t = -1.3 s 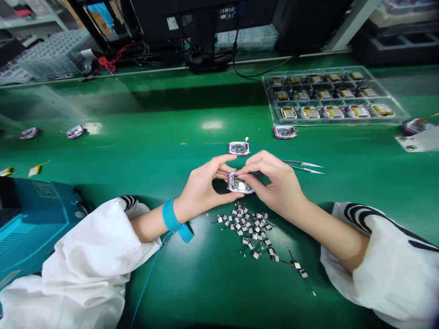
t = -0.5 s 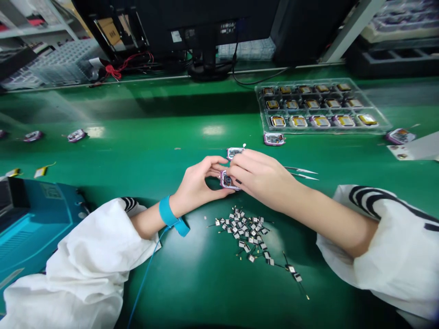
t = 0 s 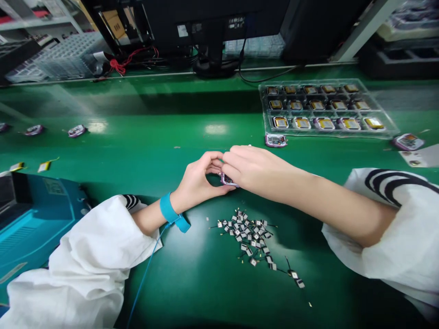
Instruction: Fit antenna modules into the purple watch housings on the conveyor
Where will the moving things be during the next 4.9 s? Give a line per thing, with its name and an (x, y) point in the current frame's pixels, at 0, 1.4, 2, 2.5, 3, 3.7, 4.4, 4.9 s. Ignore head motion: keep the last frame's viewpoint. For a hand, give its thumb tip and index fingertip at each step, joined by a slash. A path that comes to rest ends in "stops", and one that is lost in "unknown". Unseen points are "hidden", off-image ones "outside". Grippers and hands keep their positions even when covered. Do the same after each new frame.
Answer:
purple watch housing: (230, 179) (190, 133) stops
black pressing stick: hidden (264, 179) (264, 178) (266, 179) (264, 178) (271, 178) stops
small square antenna module with wire: hidden hidden hidden (217, 189) (231, 186) (255, 183) hidden hidden
left hand: (235, 190)/(228, 161) (223, 199)/(225, 197) (219, 199)/(228, 204) (208, 195)/(217, 193) (228, 190)/(230, 189) (253, 185)/(252, 187) stops
right hand: (231, 169)/(229, 171) (249, 195)/(246, 168) (250, 195)/(248, 165) (254, 191)/(249, 165) (251, 193)/(249, 166) (251, 194)/(251, 166) (251, 194)/(253, 169) (251, 195)/(254, 171)

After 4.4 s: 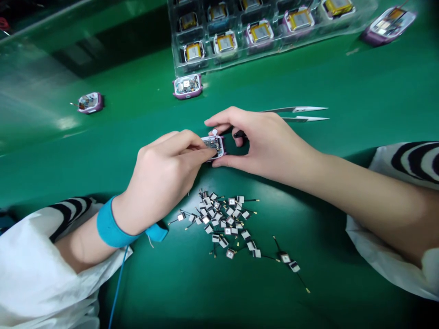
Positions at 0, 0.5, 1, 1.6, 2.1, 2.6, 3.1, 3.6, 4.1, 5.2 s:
purple watch housing: (212, 147) (213, 147) (213, 148) (211, 147) (211, 147) (209, 146) (208, 160) (217, 165) (218, 170) (210, 158)
black pressing stick: (238, 134) (238, 133) (244, 121) (223, 135) (221, 142) (227, 132) (242, 148) (226, 160) hidden hidden
left hand: (208, 156)/(215, 156) (208, 155)/(217, 155) (211, 155)/(216, 153) (207, 155)/(215, 156) (207, 156)/(213, 158) (205, 154)/(213, 154) (191, 161)/(210, 104) (216, 179)/(224, 114) (221, 185)/(219, 113) (214, 173)/(204, 123)
right hand: (214, 167)/(207, 129) (215, 168)/(209, 131) (231, 132)/(219, 131) (222, 137)/(220, 143) (218, 142)/(217, 150) (224, 129)/(234, 138) (227, 153)/(230, 152) (226, 162)/(228, 161) (220, 156)/(227, 157) (224, 154)/(215, 152)

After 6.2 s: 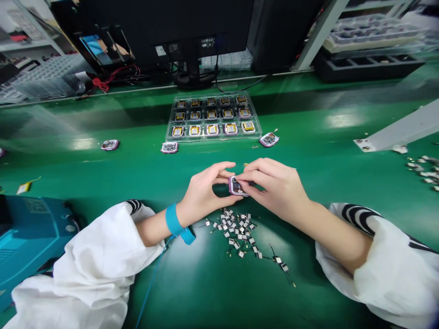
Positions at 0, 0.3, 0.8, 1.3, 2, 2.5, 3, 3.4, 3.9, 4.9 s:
purple watch housing: (239, 186) (235, 185) (134, 139) (133, 145) stops
purple watch housing: (169, 147) (169, 147) (169, 147) (162, 148) (229, 179) (229, 181) (230, 182) stops
small square antenna module with wire: hidden hidden hidden hidden (213, 194) (226, 176) (232, 183) hidden hidden hidden
left hand: (243, 200)/(237, 167) (238, 199)/(234, 166) (138, 140)/(127, 132) (168, 173)/(176, 173) (209, 202)/(215, 201) (221, 180)/(229, 177) (228, 184)/(234, 185) (233, 187)/(235, 186) stops
right hand: (241, 180)/(240, 180) (235, 179)/(238, 180) (172, 151)/(172, 143) (162, 150)/(164, 141) (232, 190)/(231, 174) (235, 181)/(232, 167) (234, 190)/(232, 168) (237, 190)/(234, 172) stops

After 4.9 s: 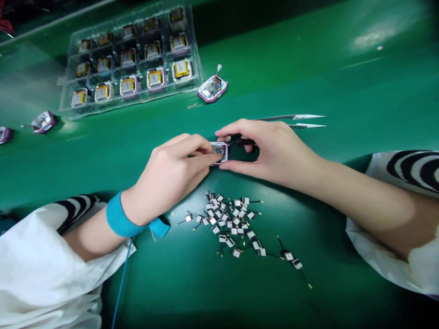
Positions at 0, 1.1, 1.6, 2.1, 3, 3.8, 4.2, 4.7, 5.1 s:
purple watch housing: (216, 153) (217, 155) (215, 154) (210, 155) (211, 156) (220, 167) (220, 168) (225, 174) (218, 176)
black pressing stick: (240, 142) (241, 142) (252, 136) (235, 147) (229, 153) hidden hidden (244, 162) hidden
left hand: (215, 161)/(219, 161) (215, 160)/(222, 161) (214, 160)/(221, 160) (213, 159)/(212, 167) (211, 158)/(213, 164) (222, 176)/(236, 120) (224, 178)/(233, 125) (230, 182)/(226, 126) (229, 181)/(230, 128)
right hand: (221, 166)/(215, 140) (221, 169)/(217, 138) (238, 144)/(226, 135) (227, 152)/(239, 154) (227, 151)/(241, 162) (231, 163)/(228, 163) (231, 162)/(232, 165) (231, 153)/(222, 152) (223, 163)/(223, 162)

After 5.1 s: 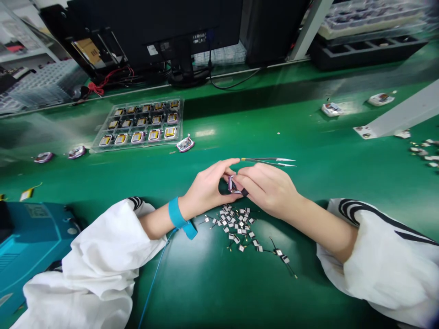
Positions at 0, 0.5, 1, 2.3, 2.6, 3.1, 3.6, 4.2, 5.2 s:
purple watch housing: (237, 185) (236, 182) (236, 182) (147, 131) (156, 122) (191, 141) stops
purple watch housing: (185, 144) (185, 144) (185, 144) (164, 147) (171, 144) (233, 175) (232, 178) (234, 176) (236, 176)
small square antenna module with wire: hidden hidden hidden hidden hidden hidden (230, 190) (231, 179) (234, 180)
left hand: (240, 195)/(243, 163) (241, 193)/(237, 161) (243, 194)/(236, 165) (156, 136)/(134, 126) (163, 128)/(146, 117) (217, 185)/(222, 178) (229, 194)/(230, 194) (229, 182)/(231, 182) (229, 180)/(237, 181)
right hand: (238, 181)/(237, 181) (237, 175)/(236, 176) (238, 176)/(238, 176) (167, 143)/(164, 135) (178, 147)/(174, 135) (240, 182)/(236, 167) (241, 172)/(237, 172) (237, 185)/(233, 169) (237, 185)/(234, 174)

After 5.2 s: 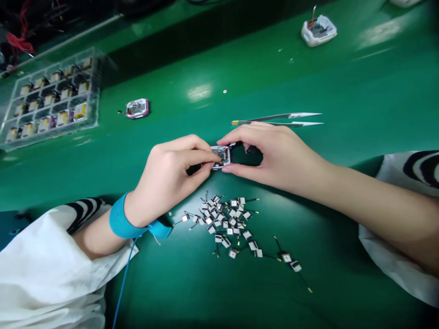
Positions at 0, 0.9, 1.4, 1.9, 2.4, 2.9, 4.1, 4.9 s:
black pressing stick: (246, 148) (244, 148) (245, 146) (244, 146) (244, 147) (275, 137) (234, 154) (245, 142)
left hand: (212, 162)/(225, 163) (215, 162)/(226, 161) (215, 162)/(225, 160) (215, 162)/(223, 160) (215, 162)/(223, 160) (211, 162)/(219, 162) (210, 161)/(212, 169) (213, 161)/(220, 160)
right hand: (225, 168)/(220, 151) (225, 165)/(221, 153) (226, 164)/(222, 154) (225, 166)/(222, 154) (225, 167)/(223, 154) (259, 148)/(244, 136) (231, 156)/(240, 160) (237, 147)/(256, 144)

